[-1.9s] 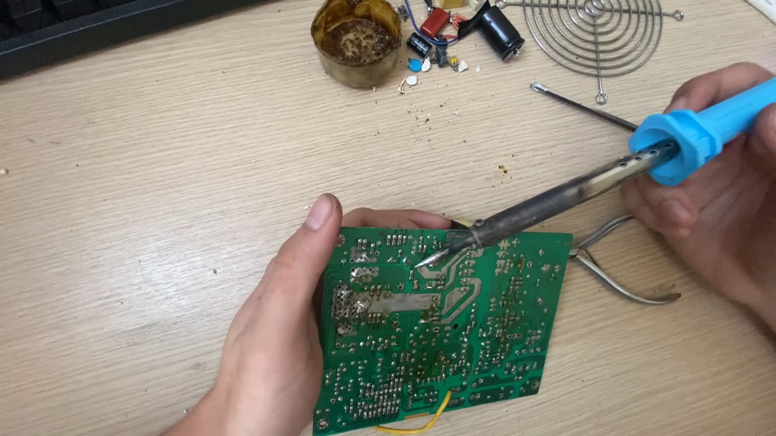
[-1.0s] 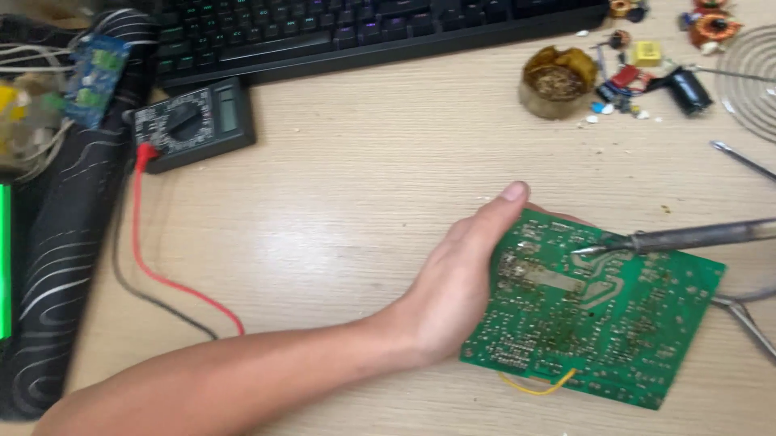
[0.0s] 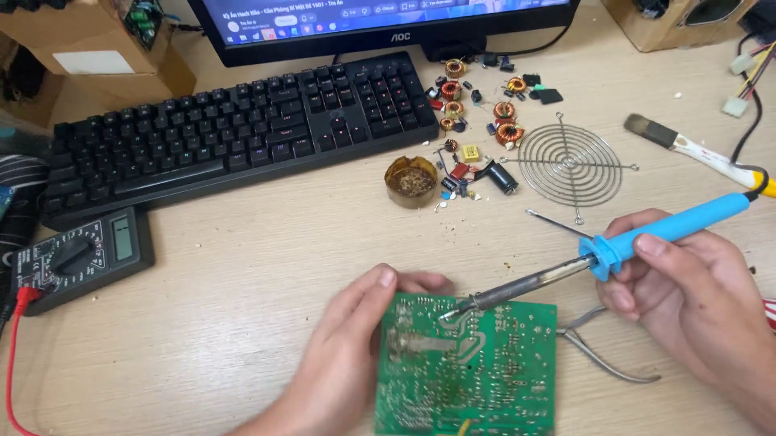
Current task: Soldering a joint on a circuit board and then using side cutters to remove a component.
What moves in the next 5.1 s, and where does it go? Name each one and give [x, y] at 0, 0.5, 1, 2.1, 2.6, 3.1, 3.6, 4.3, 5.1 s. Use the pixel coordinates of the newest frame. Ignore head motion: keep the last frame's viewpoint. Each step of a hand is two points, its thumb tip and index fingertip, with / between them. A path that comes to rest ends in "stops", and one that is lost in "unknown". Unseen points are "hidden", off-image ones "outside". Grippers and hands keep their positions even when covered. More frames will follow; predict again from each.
green circuit board: [467, 367] [481, 376] [488, 371] [482, 370] [486, 371] [489, 371] [490, 377] stops
blue-handled soldering iron: [589, 259] [589, 275] [604, 271] [602, 263] [603, 263] [593, 264] stops
left hand: [391, 269]/[426, 298] [413, 380]/[417, 333] [426, 389]/[409, 371] [422, 370]/[415, 360] [423, 371]/[417, 357] [425, 373]/[422, 357] stops
right hand: [639, 244]/[608, 240] [639, 254]/[606, 250] [659, 248]/[624, 244] [655, 241]/[620, 237] [653, 242]/[619, 239] [641, 242]/[614, 239] [641, 239]/[612, 242] [635, 248]/[619, 252] [634, 250]/[616, 244]

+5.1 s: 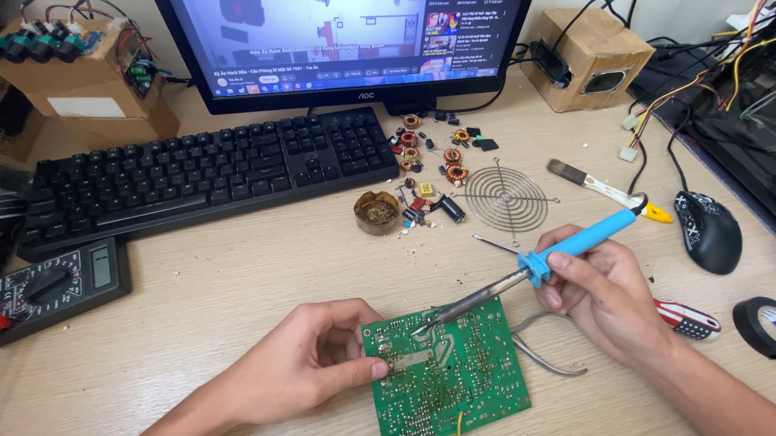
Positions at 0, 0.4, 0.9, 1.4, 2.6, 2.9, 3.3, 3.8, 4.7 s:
green circuit board: [446, 371] [447, 370] [447, 369] [448, 369] [440, 374] [441, 373] [441, 373] [439, 357] [440, 388]
left hand: [391, 369]/[391, 357] [390, 368]/[390, 357] [391, 368]/[392, 356] [391, 368]/[392, 355] [384, 342]/[401, 343] [385, 346]/[396, 348] [385, 349]/[391, 349] [381, 341]/[387, 342] [385, 354]/[390, 363]
right hand: [552, 257]/[540, 254] [553, 258]/[540, 256] [551, 260]/[538, 257] [551, 258]/[539, 255] [555, 251]/[545, 250] [554, 250]/[554, 266] [553, 251]/[540, 248] [553, 251]/[538, 242] [561, 252]/[542, 249]

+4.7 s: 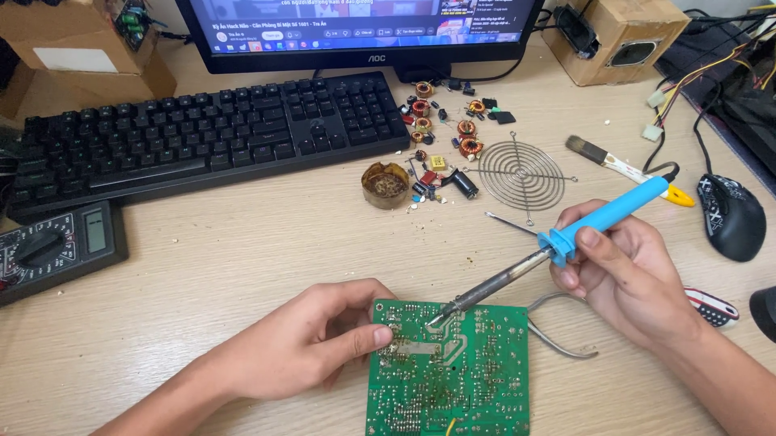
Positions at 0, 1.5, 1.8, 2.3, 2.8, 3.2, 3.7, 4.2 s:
green circuit board: [450, 371] [445, 371] [445, 370] [445, 351] [442, 335] [442, 335] [441, 336] [441, 324]
blue-handled soldering iron: [547, 251] [550, 252] [546, 254] [545, 248] [539, 240] [538, 239] stops
left hand: [394, 334]/[398, 343] [391, 327]/[397, 342] [392, 326]/[398, 341] [389, 314]/[395, 323] [385, 302]/[390, 313] [383, 300]/[393, 309] [381, 298]/[392, 308] [383, 297]/[394, 301]
right hand: [583, 235]/[561, 230] [582, 234]/[563, 229] [581, 236]/[559, 231] [581, 234]/[560, 225] [574, 232]/[555, 218] stops

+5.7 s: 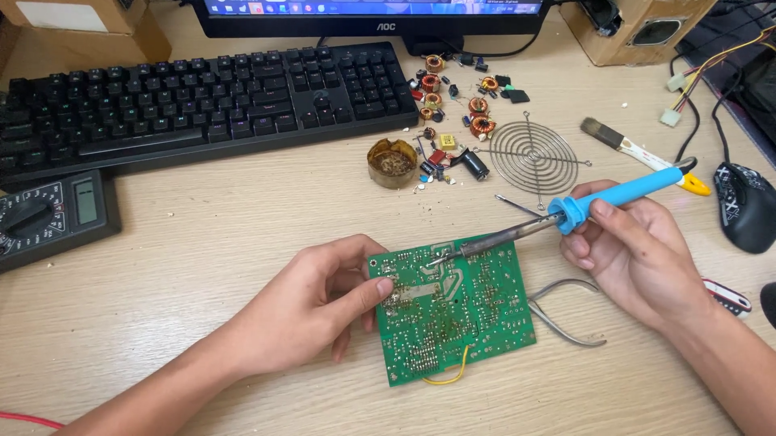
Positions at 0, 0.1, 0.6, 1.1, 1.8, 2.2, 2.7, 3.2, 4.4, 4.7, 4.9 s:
left hand: [392, 284]/[395, 290] [392, 284]/[395, 290] [390, 284]/[394, 290] [395, 291]/[399, 294] [399, 305]/[393, 307] stops
right hand: [593, 206]/[574, 200] [592, 207]/[574, 199] [593, 208]/[573, 200] [591, 210]/[570, 203] [589, 212]/[568, 205] [591, 213]/[569, 205] [592, 212]/[569, 205] [593, 215]/[569, 206] [587, 222]/[567, 205] stops

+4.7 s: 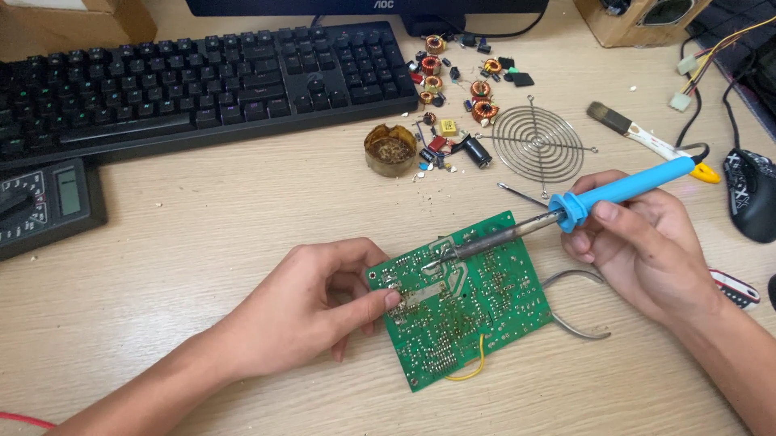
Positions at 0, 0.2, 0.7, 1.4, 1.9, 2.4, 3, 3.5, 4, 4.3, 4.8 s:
right hand: [597, 210]/[574, 194] [598, 210]/[574, 194] [600, 208]/[576, 193] [601, 206]/[576, 191] [602, 199]/[577, 191] stops

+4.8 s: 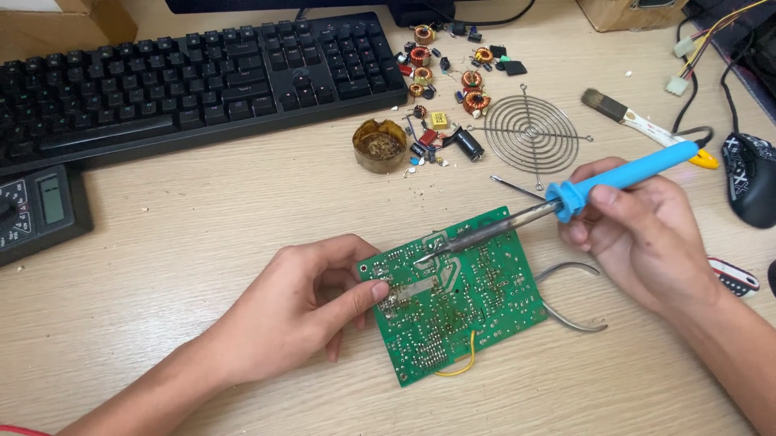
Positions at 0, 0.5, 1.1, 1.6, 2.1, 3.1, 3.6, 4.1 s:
right hand: [594, 191]/[575, 183] [582, 210]/[565, 175] [577, 206]/[572, 172] [586, 197]/[576, 171] [580, 205]/[569, 174] [576, 207]/[566, 177] stops

